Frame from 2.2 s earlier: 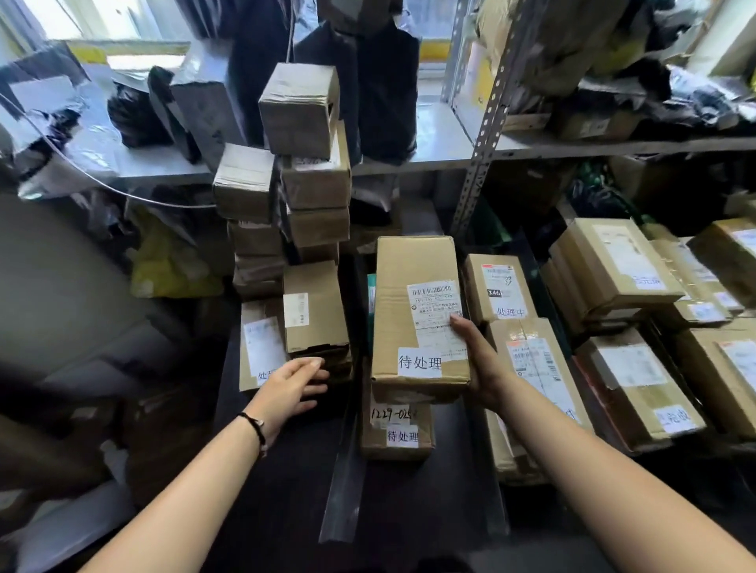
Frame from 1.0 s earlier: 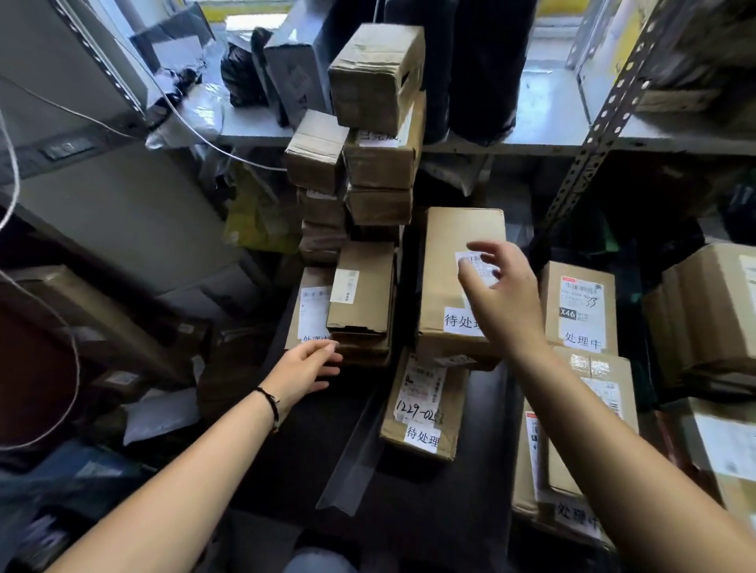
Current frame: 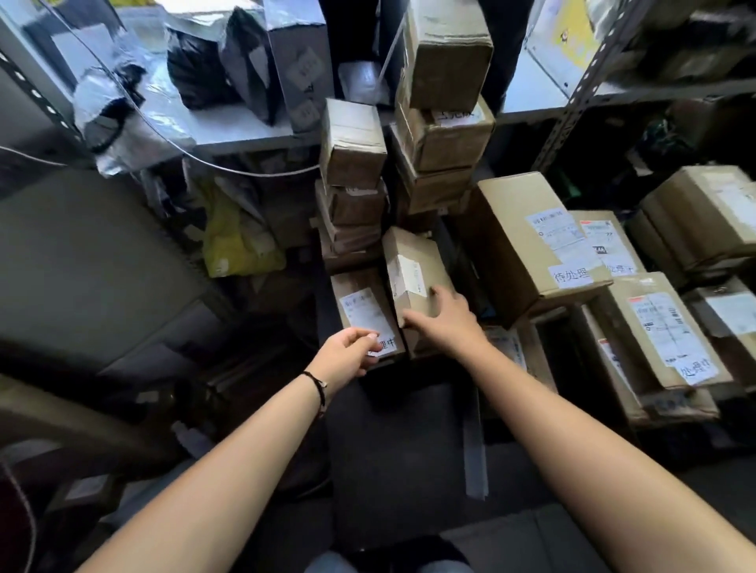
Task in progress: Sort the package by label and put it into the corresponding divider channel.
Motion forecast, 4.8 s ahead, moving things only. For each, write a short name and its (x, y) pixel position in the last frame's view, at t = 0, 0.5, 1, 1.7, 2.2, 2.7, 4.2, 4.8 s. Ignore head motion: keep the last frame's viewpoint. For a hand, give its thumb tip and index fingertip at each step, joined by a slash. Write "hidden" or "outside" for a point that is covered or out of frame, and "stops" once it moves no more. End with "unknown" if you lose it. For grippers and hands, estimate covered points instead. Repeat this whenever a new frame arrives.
flat cardboard box with small barcode sticker, labeled 待处理: (418, 274) (388, 181) (383, 75) (425, 206) (422, 101) (451, 188) (559, 221) (570, 223)
left hand: (373, 334)/(380, 336) (370, 239)/(368, 226) (358, 163)/(333, 111) (376, 229)/(380, 170) (383, 155)/(386, 132) (421, 236)/(422, 217) (505, 264)/(509, 256) (431, 320)/(436, 311)
right hand: (400, 312)/(431, 289) (454, 217)/(401, 215) (434, 152)/(453, 103) (477, 129)/(491, 71) (465, 192)/(480, 125) (502, 260)/(501, 218) (607, 230)/(600, 231) (507, 318)/(495, 300)

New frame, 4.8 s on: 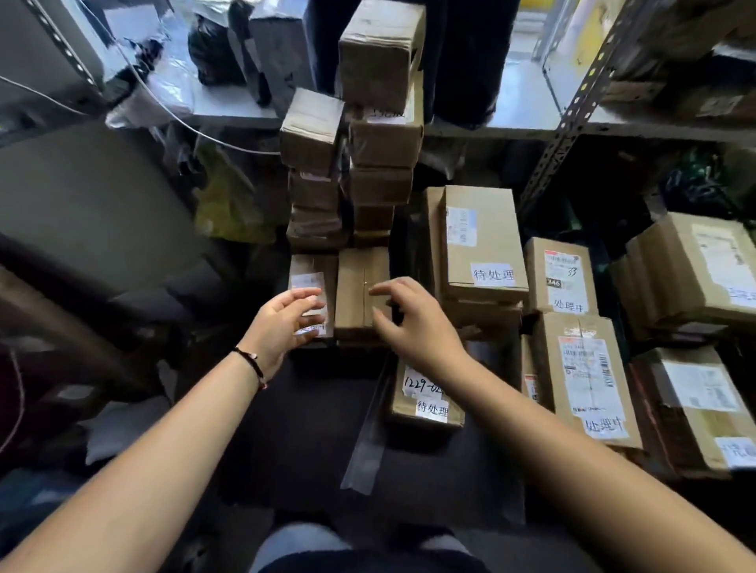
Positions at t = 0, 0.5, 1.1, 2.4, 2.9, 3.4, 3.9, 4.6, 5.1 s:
taped cardboard box with handwritten numbers, labeled 待处理: (361, 289) (363, 285) (300, 258) (349, 248) (430, 206) (508, 169) (488, 214) stops
left hand: (312, 300)/(322, 294) (266, 269)/(276, 265) (239, 261)/(255, 280) (281, 273)/(312, 247) (385, 239)/(394, 219) (419, 201)/(434, 195) (384, 214)/(399, 211) (299, 269)/(313, 267) (256, 295)/(269, 298)
right hand: (374, 312)/(371, 294) (319, 318)/(371, 298) (324, 277)/(287, 273) (353, 290)/(365, 273) (471, 228)/(468, 211) (551, 186)/(544, 180) (530, 213)/(520, 216) (377, 271)/(378, 258) (295, 311)/(313, 300)

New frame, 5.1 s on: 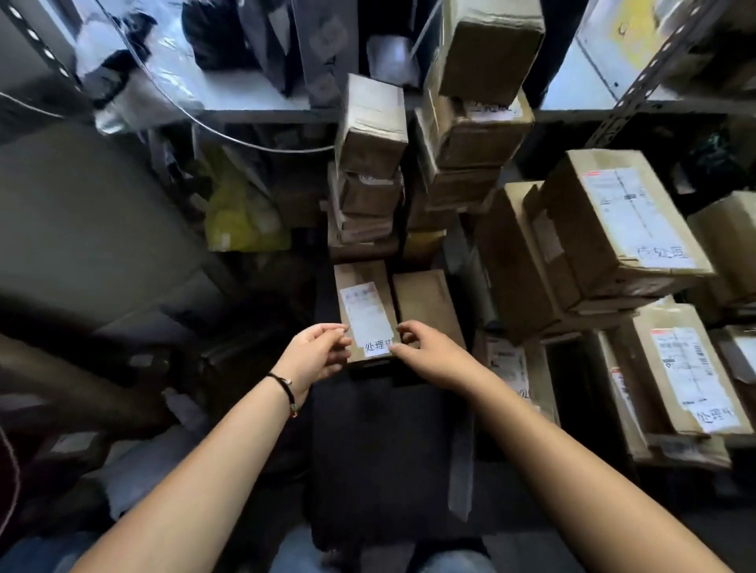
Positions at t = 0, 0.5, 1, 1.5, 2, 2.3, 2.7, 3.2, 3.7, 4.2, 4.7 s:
narrow cardboard box labeled 处理中: (366, 312) (359, 316) (358, 341) (370, 278) (439, 304) (600, 398) outside outside (752, 294) (677, 254) (645, 241)
left hand: (339, 330)/(349, 330) (338, 334)/(337, 336) (341, 352)/(340, 369) (348, 331)/(331, 327) (410, 387)/(387, 367) (544, 476)/(522, 457) (749, 542)/(695, 493) outside (719, 329)/(710, 327) (671, 325)/(673, 321) (673, 322)/(674, 320)
right hand: (389, 343)/(395, 325) (369, 352)/(385, 341) (369, 365)/(386, 365) (405, 344)/(414, 309) (482, 406)/(491, 363) (652, 540)/(652, 482) outside outside outside (733, 275)/(723, 268) (705, 272)/(685, 262)

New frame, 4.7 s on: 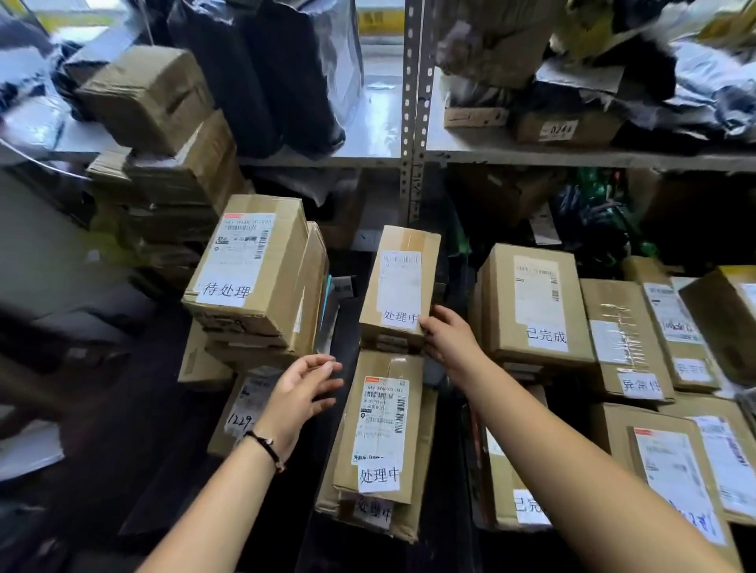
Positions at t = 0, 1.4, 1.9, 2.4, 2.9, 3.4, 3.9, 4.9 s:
narrow cardboard box labeled 处理中: (400, 285) (380, 293) stops
cardboard box with yellow tape, labeled 待处理: (203, 360) (203, 360) (203, 360) (205, 334) (165, 351) (61, 326) outside (190, 463)
left hand: (327, 364)/(334, 362) (11, 505)/(17, 492) (97, 368)/(107, 362) (160, 345)/(169, 338) (148, 351)/(155, 345) (47, 344)/(96, 340) outside/(25, 340) (85, 531)/(190, 435)
right hand: (419, 320)/(428, 309) (36, 509)/(56, 464) (134, 356)/(167, 335) (189, 340)/(230, 321) (178, 354)/(193, 345) (59, 351)/(67, 327) (15, 362)/(16, 344) (191, 526)/(259, 471)

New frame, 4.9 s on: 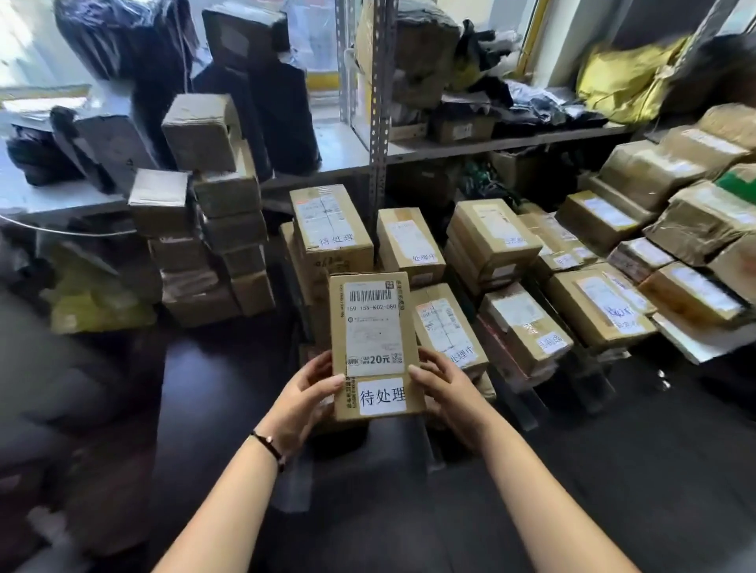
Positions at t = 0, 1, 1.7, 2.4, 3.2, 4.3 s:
cardboard box with yellow tape, labeled 待处理: (374, 345) (365, 397) (344, 394) (362, 385) (352, 377) (352, 377)
left hand: (350, 382)/(343, 353) (268, 396)/(271, 388) (287, 443)/(280, 420) (331, 458)/(327, 423) (281, 490)/(278, 470) (152, 171)/(157, 182)
right hand: (402, 372)/(408, 349) (383, 397)/(385, 386) (363, 391)/(367, 386) (393, 377)/(394, 376) (379, 350)/(373, 346) (224, 164)/(221, 153)

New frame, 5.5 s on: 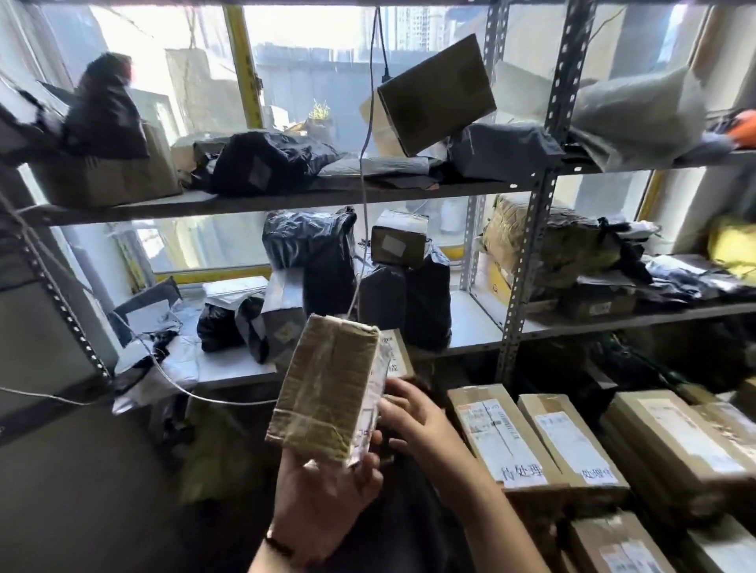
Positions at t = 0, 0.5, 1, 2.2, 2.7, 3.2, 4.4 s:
small worn cardboard box labeled 已完成: (331, 388) (380, 528) (608, 523) outside outside outside outside
left hand: (324, 416)/(374, 427) outside (547, 537)/(556, 533) outside outside outside outside
right hand: (377, 405)/(375, 380) (414, 536)/(415, 492) (681, 567)/(652, 530) outside outside outside outside

